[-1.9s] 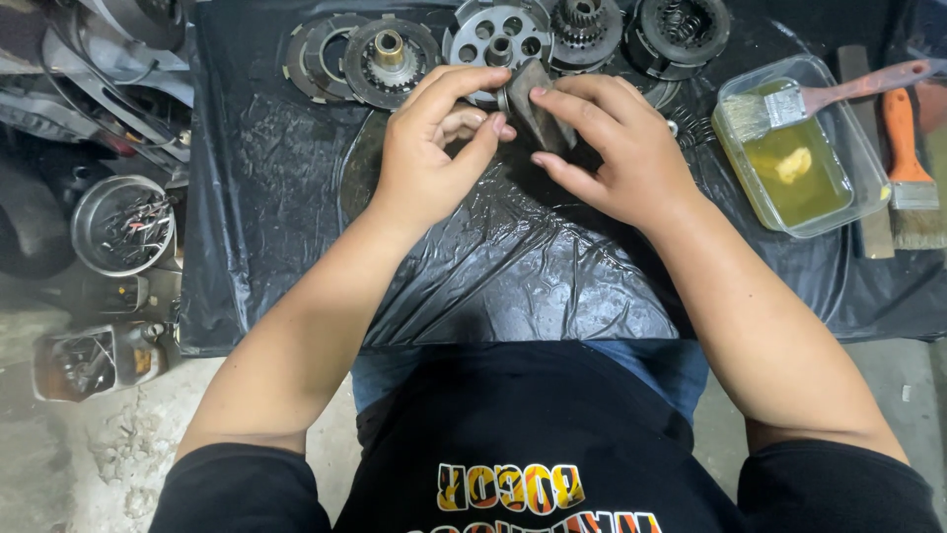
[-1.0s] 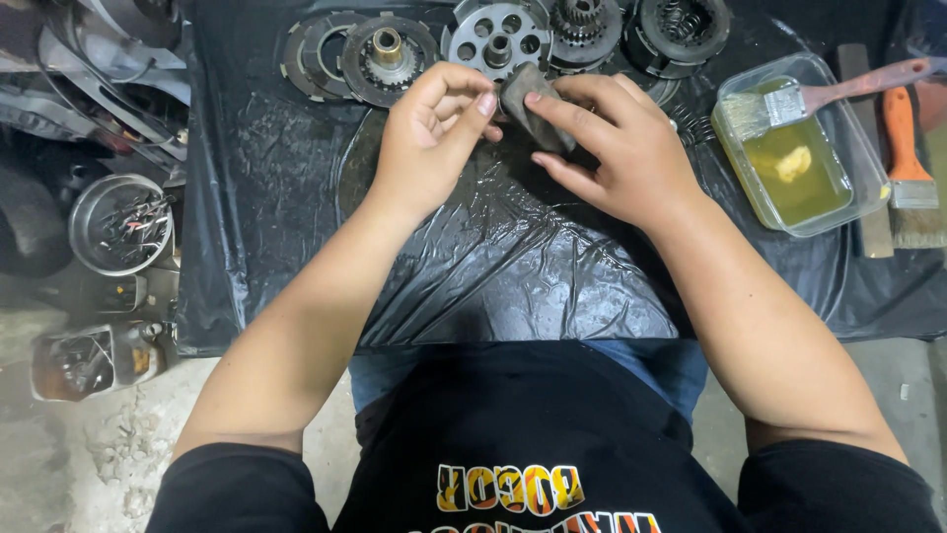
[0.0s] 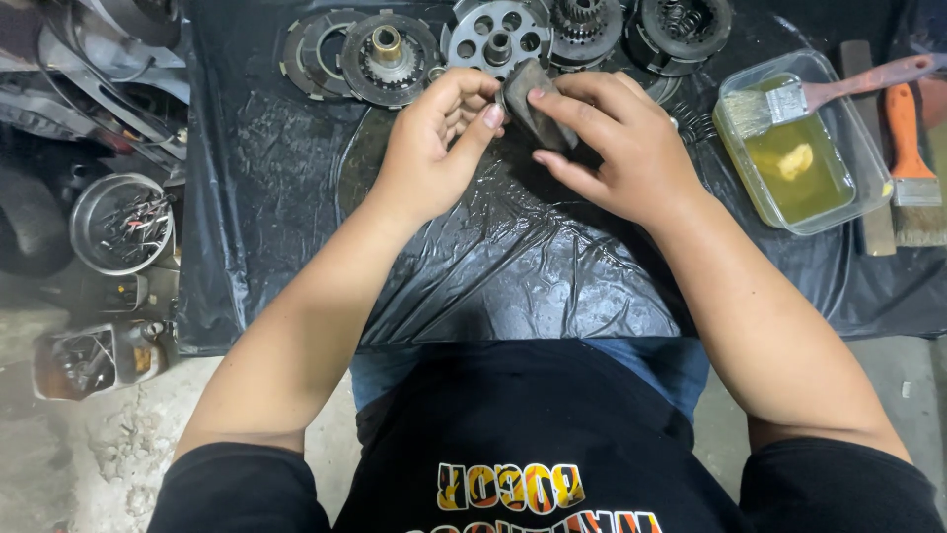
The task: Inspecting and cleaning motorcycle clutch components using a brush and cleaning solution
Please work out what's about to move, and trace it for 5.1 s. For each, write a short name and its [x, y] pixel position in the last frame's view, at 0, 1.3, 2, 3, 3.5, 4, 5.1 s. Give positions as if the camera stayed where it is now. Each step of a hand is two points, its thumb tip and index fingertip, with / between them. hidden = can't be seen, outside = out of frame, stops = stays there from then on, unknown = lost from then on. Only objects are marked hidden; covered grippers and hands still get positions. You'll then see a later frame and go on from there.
left hand: [495, 119]/[499, 93] [483, 108]/[492, 135] [490, 111]/[492, 117] [498, 114]/[493, 120] [507, 123]/[496, 104] [492, 111]/[498, 128] [483, 99]/[490, 113]

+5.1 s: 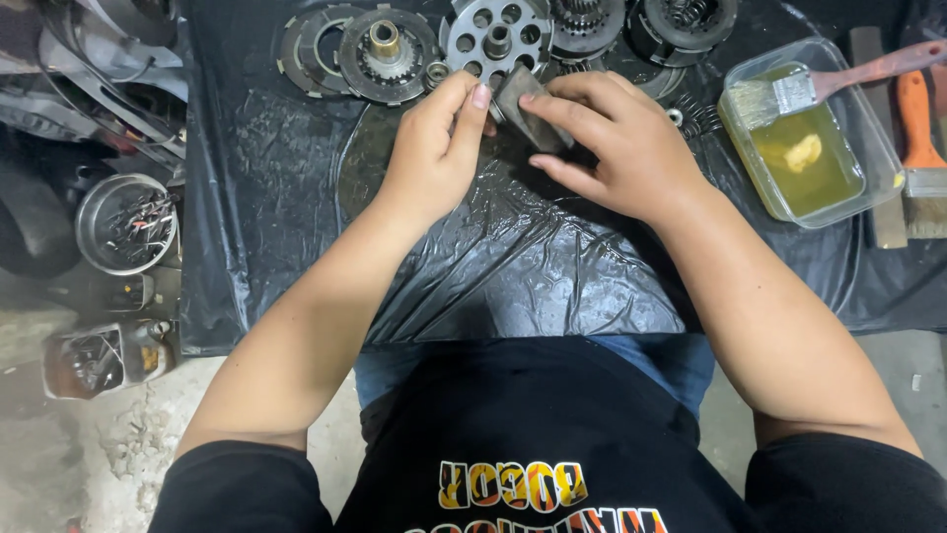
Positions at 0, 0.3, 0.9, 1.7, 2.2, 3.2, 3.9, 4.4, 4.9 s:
left hand: [481, 96]/[488, 110] [492, 105]/[494, 101] [501, 122]/[496, 85] [506, 122]/[498, 83] [494, 107]/[502, 103] [500, 119]/[498, 100] [489, 107]/[495, 123] [504, 118]/[499, 84] [488, 106]/[501, 120]

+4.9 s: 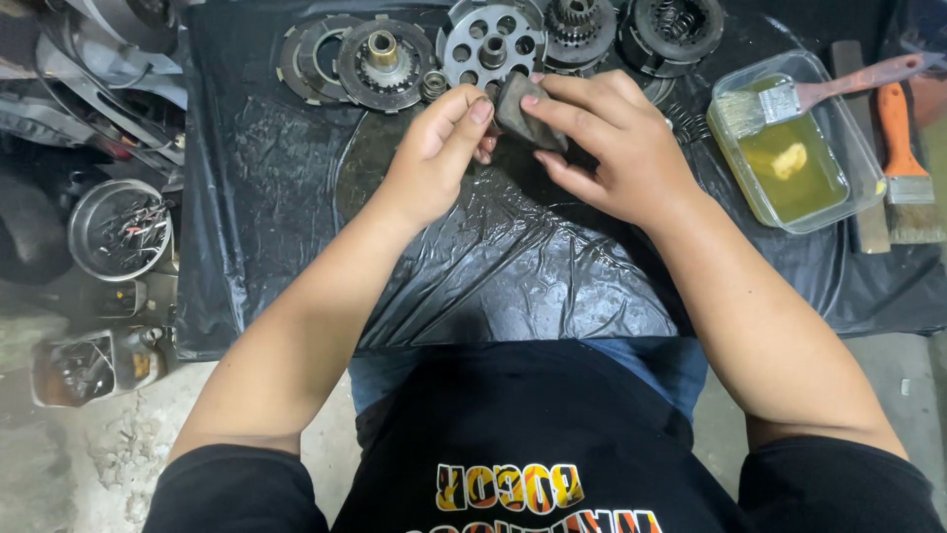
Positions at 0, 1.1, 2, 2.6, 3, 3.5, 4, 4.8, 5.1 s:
folded gray sandpaper: [528, 113] [537, 93] [537, 98] [533, 91] [535, 89] [527, 98] stops
left hand: [484, 112]/[497, 125] [486, 117]/[498, 98] [498, 122]/[496, 88] [488, 114]/[491, 99] [485, 117]/[493, 113] [483, 110]/[489, 93] stops
right hand: [544, 156]/[527, 101] [563, 124]/[540, 77] [556, 141]/[533, 89] [556, 126]/[526, 87] [563, 122]/[531, 81] [556, 128]/[525, 96] [554, 134]/[528, 89] [552, 137]/[528, 89] [548, 145]/[529, 87]

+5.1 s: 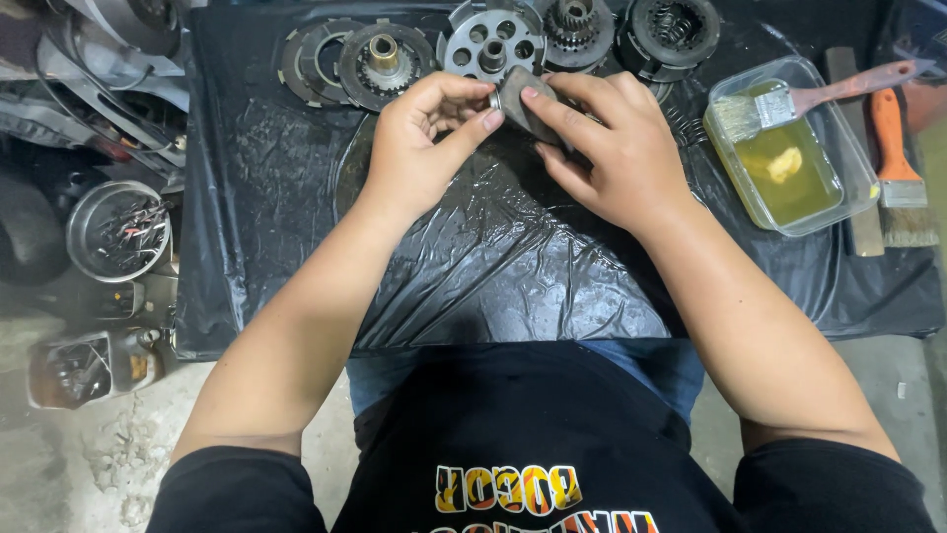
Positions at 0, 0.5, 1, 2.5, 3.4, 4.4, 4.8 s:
left hand: [493, 124]/[491, 96] [486, 119]/[484, 102] [492, 125]/[486, 94] [481, 111]/[479, 95] [491, 126]/[488, 106] [495, 130]/[490, 121] [494, 130]/[489, 120]

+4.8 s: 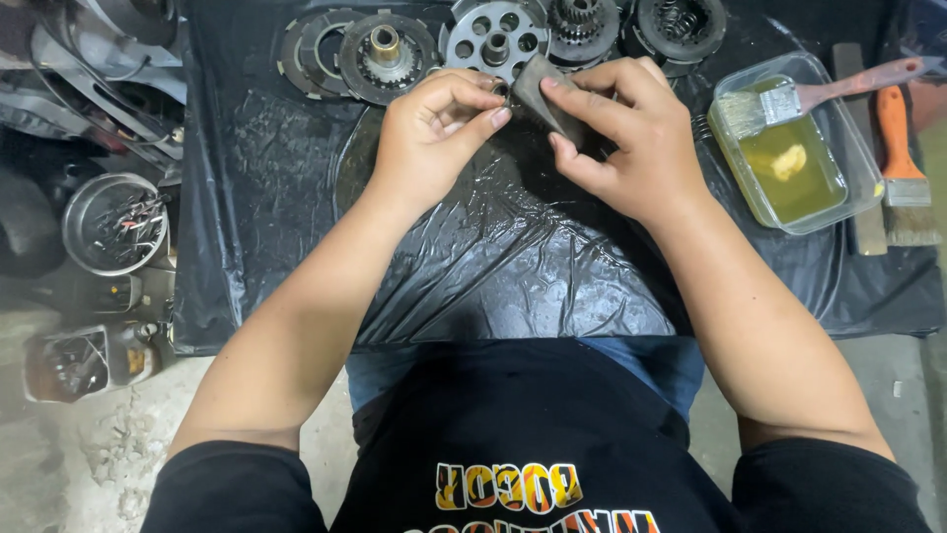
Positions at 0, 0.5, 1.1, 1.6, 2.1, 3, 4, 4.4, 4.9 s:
left hand: [500, 123]/[496, 113] [500, 121]/[495, 111] [499, 121]/[494, 112] [496, 118]/[493, 108] [496, 118]/[492, 108] [493, 118]/[490, 107] [495, 119]/[491, 108] [499, 120]/[494, 110] [500, 132]/[490, 81]
right hand: [557, 140]/[548, 88] [554, 145]/[545, 92] [552, 149]/[546, 95] [548, 144]/[542, 92] [550, 144]/[545, 88] [548, 145]/[541, 91] [550, 145]/[545, 93] [556, 147]/[550, 94] [564, 133]/[563, 73]

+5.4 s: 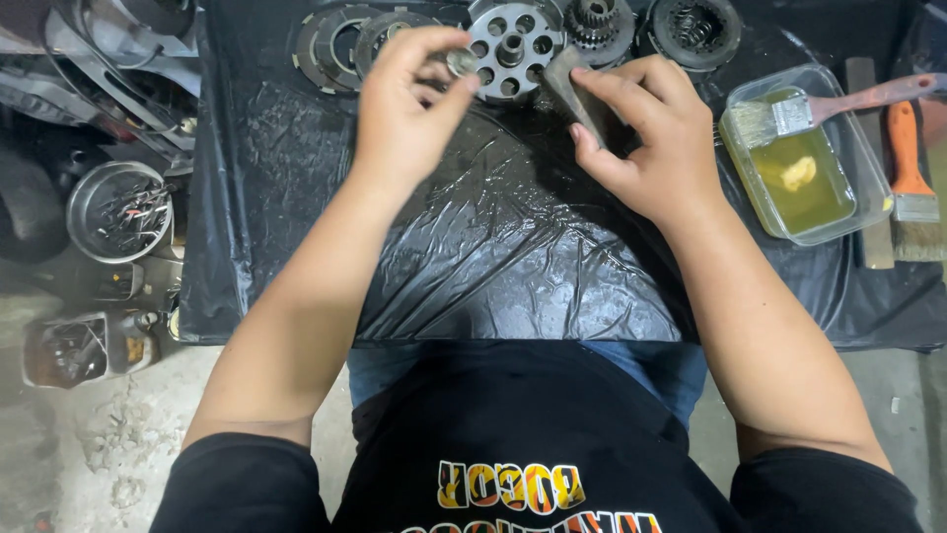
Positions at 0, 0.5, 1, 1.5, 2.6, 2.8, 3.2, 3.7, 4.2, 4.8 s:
folded gray sandpaper: [577, 93] [582, 91] [581, 93] [583, 90] [583, 92] [584, 91] [618, 66] stops
small metal clutch spring: [460, 62] [443, 62] [450, 76] [451, 73] [450, 75] [451, 75] [437, 77] stops
left hand: [469, 86]/[466, 40] [443, 85]/[443, 48] [451, 97]/[449, 72] [442, 97]/[443, 82] [445, 94]/[438, 82] [443, 93]/[439, 76] [417, 91]/[449, 67] [442, 90]/[448, 74] [443, 81]/[449, 70] [445, 95]/[444, 79]
right hand: [581, 132]/[582, 76] [582, 128]/[584, 70] [582, 128]/[584, 72] [584, 128]/[586, 71] [585, 129]/[587, 72] [584, 128]/[589, 70] [608, 102]/[627, 45] [608, 103]/[625, 45] stops

